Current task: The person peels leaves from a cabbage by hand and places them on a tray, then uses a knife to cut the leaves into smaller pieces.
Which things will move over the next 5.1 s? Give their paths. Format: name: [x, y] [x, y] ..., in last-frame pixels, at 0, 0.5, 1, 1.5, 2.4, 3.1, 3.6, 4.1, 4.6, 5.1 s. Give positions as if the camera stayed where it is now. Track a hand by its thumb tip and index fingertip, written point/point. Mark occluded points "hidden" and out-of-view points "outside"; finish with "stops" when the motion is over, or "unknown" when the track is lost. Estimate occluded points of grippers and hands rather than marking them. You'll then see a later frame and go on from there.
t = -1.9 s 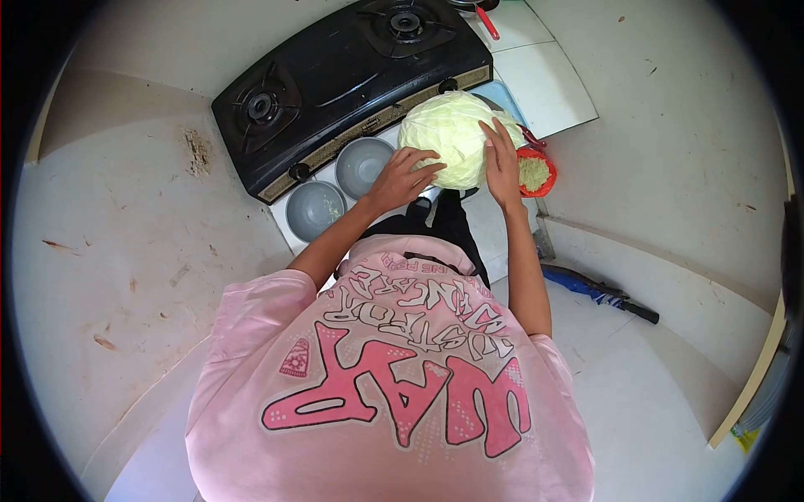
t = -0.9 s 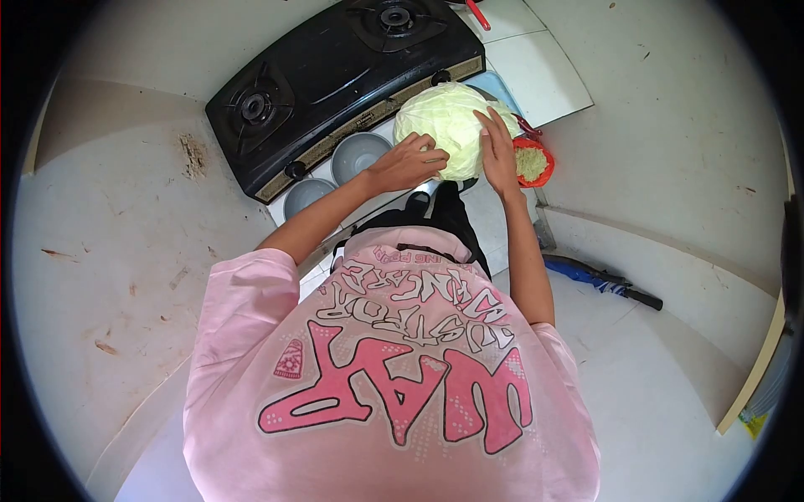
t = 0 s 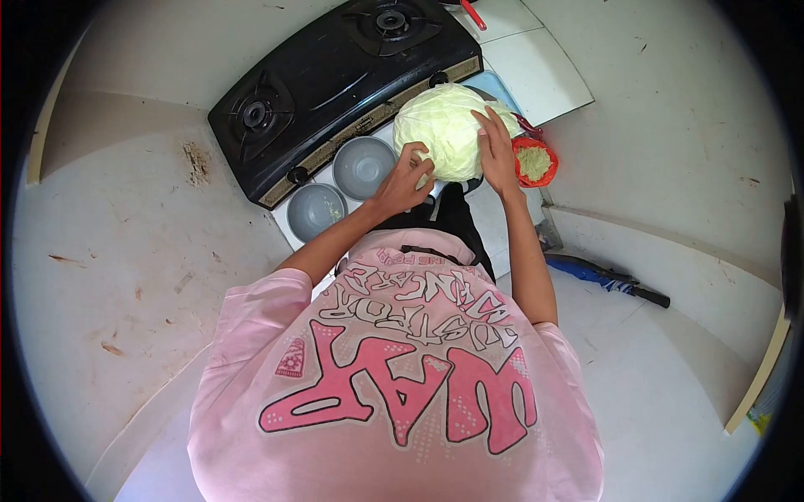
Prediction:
left hand: [430, 179]/[434, 167] [412, 173]/[420, 145] [419, 171]/[441, 151] [431, 148]/[415, 135] [393, 152]/[394, 148] [398, 167]/[389, 141] [392, 170]/[386, 148] [397, 162]/[386, 155] [397, 164]/[387, 160] [394, 168]/[395, 160]
right hand: [483, 131]/[476, 113] [482, 130]/[477, 112] [478, 131]/[475, 113] [478, 132]/[475, 113] [479, 130]/[476, 112] [478, 131]/[474, 113] [477, 131]/[474, 112] [477, 131]/[473, 112] [474, 126]/[475, 111] [465, 121]/[477, 110]

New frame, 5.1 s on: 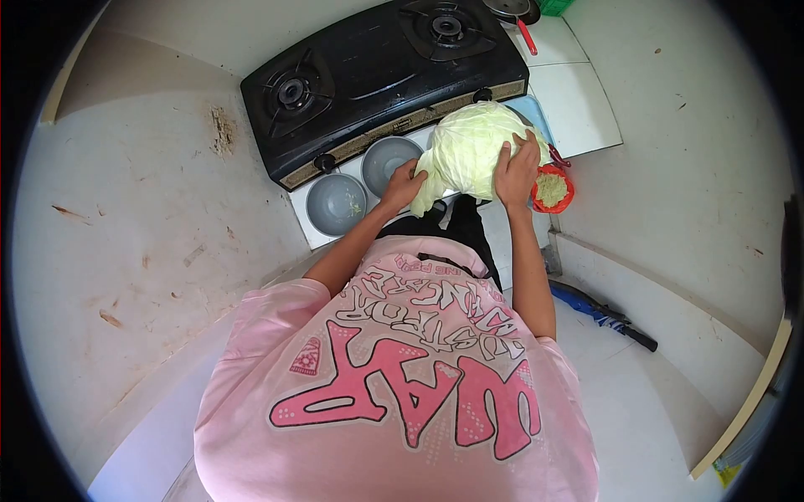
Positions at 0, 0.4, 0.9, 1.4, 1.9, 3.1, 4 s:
large floppy cabbage leaf: [427, 186] [428, 187] [444, 186] [436, 183] [448, 185] [435, 185] [433, 190]
left hand: [424, 174]/[425, 166] [424, 174]/[426, 169] [451, 157]/[435, 157] [433, 160]/[433, 153] [455, 161]/[437, 155] [443, 170]/[436, 156] [442, 171]/[443, 161]
right hand: [506, 144]/[518, 135] [505, 143]/[516, 135] [522, 148]/[534, 141] [525, 145]/[536, 137] stops

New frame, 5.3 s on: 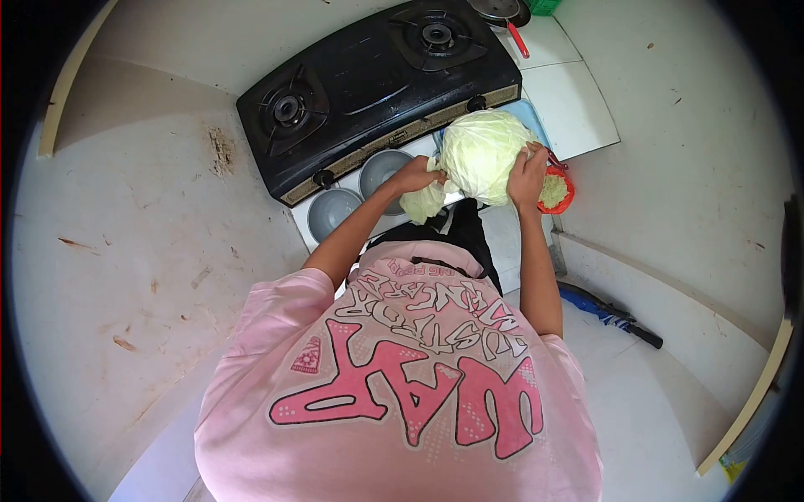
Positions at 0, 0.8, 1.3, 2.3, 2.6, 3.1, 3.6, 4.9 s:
pale green cabbage head: [485, 156] [484, 155] [495, 166] [496, 155] [490, 154] [487, 160] [513, 168] [509, 131]
large floppy cabbage leaf: [423, 198] [398, 167] [492, 136] [535, 122] stops
left hand: [443, 178]/[445, 179] [407, 139]/[415, 137] [488, 108]/[494, 105] [511, 107]/[509, 103] [453, 141]/[441, 128] [455, 129]/[460, 141] [490, 132]/[490, 133] [460, 99]/[491, 104]
right hand: [523, 149]/[529, 144] [523, 150]/[530, 144] [525, 154]/[531, 145] [515, 165]/[532, 144] [515, 164]/[532, 142] [532, 159]/[534, 158] [553, 166]/[527, 150] [582, 144]/[555, 116]

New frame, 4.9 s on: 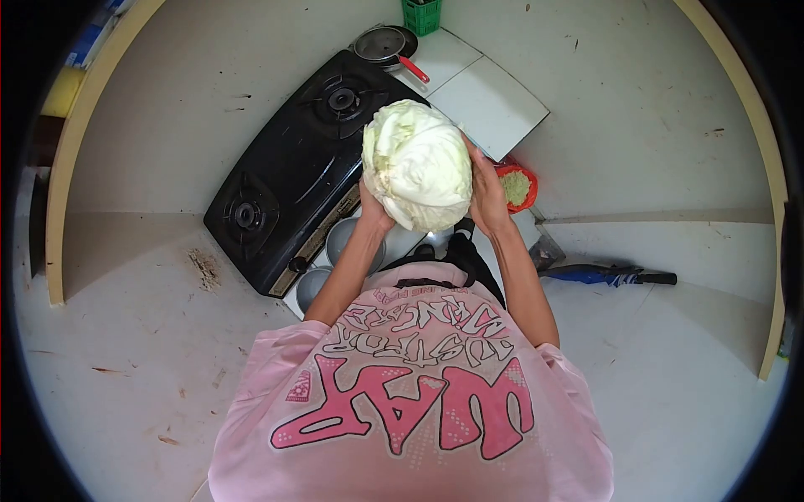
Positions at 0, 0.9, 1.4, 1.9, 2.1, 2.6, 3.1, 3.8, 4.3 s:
pale green cabbage head: [418, 166] [390, 208] [379, 210] [394, 196] [407, 192] [427, 206] [432, 208] [422, 189] [412, 197]
left hand: [370, 156]/[401, 146] [395, 190]/[411, 166] [379, 184]/[407, 169] [310, 155]/[352, 130] [325, 153]/[366, 134] [336, 166]/[371, 141] [359, 159]/[398, 162] [363, 162]/[380, 155] [374, 166]/[374, 170]
right hand: [477, 147]/[450, 132] [413, 235]/[391, 219] [401, 233]/[429, 164] [468, 187]/[432, 178] [479, 183]/[440, 174] [489, 184]/[457, 173] [489, 167]/[465, 139] [463, 148]/[443, 153] [439, 163]/[424, 174]

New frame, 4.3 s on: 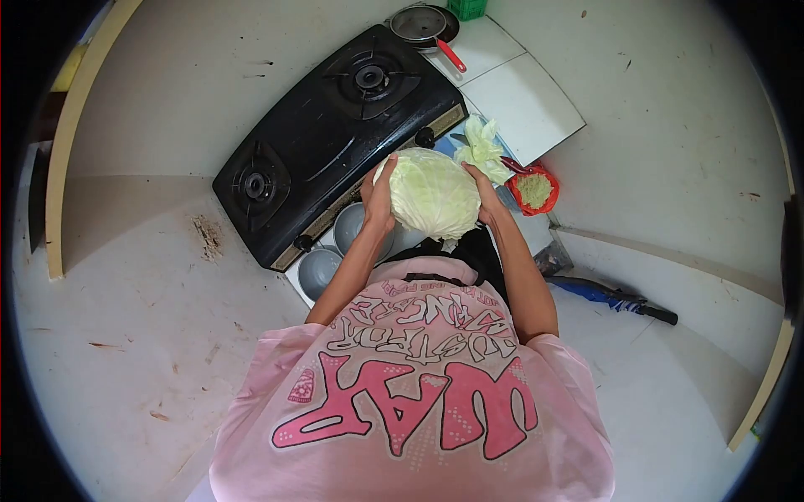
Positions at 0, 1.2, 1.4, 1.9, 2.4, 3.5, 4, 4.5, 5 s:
pale green cabbage head: [430, 193] [420, 196] [423, 195] [425, 192] [424, 192] [419, 193] stops
pale green cabbage leaf: hidden hidden hidden hidden [445, 159] [443, 160] [445, 164] [442, 171] [452, 177]
left hand: [395, 157]/[395, 158] [380, 173]/[391, 183] [388, 170]/[387, 181] [393, 165]/[385, 183] [396, 163]/[400, 171] [383, 158]/[407, 163] stops
right hand: [464, 161]/[446, 170] [441, 171]/[435, 162] [444, 166]/[442, 163] [446, 153]/[444, 149] [428, 156]/[435, 151] [433, 178]/[434, 153] [438, 194]/[455, 152] [439, 202]/[453, 147] [437, 207]/[464, 154]

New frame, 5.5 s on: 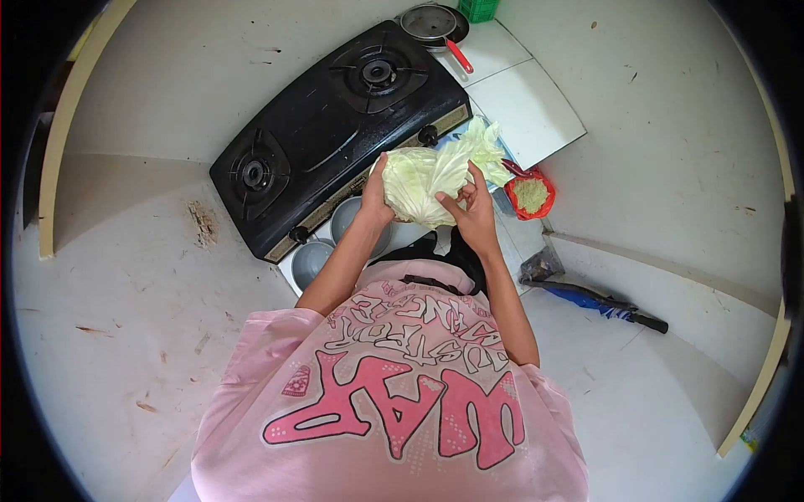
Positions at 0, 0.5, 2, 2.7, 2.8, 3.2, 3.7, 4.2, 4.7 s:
pale green cabbage head: [417, 187] [427, 188] [435, 177] stops
pale green cabbage leaf: [454, 171] [488, 157] [481, 140] stops
left hand: [384, 152]/[410, 158] [383, 152]/[410, 159] [423, 154]/[429, 135] [406, 141]/[420, 136] [408, 142]/[416, 140] [413, 135]/[414, 133] [412, 128]/[417, 130] [416, 139]/[417, 136] [417, 159]/[414, 138]
right hand: [436, 197]/[459, 162] [489, 178]/[496, 154] unknown

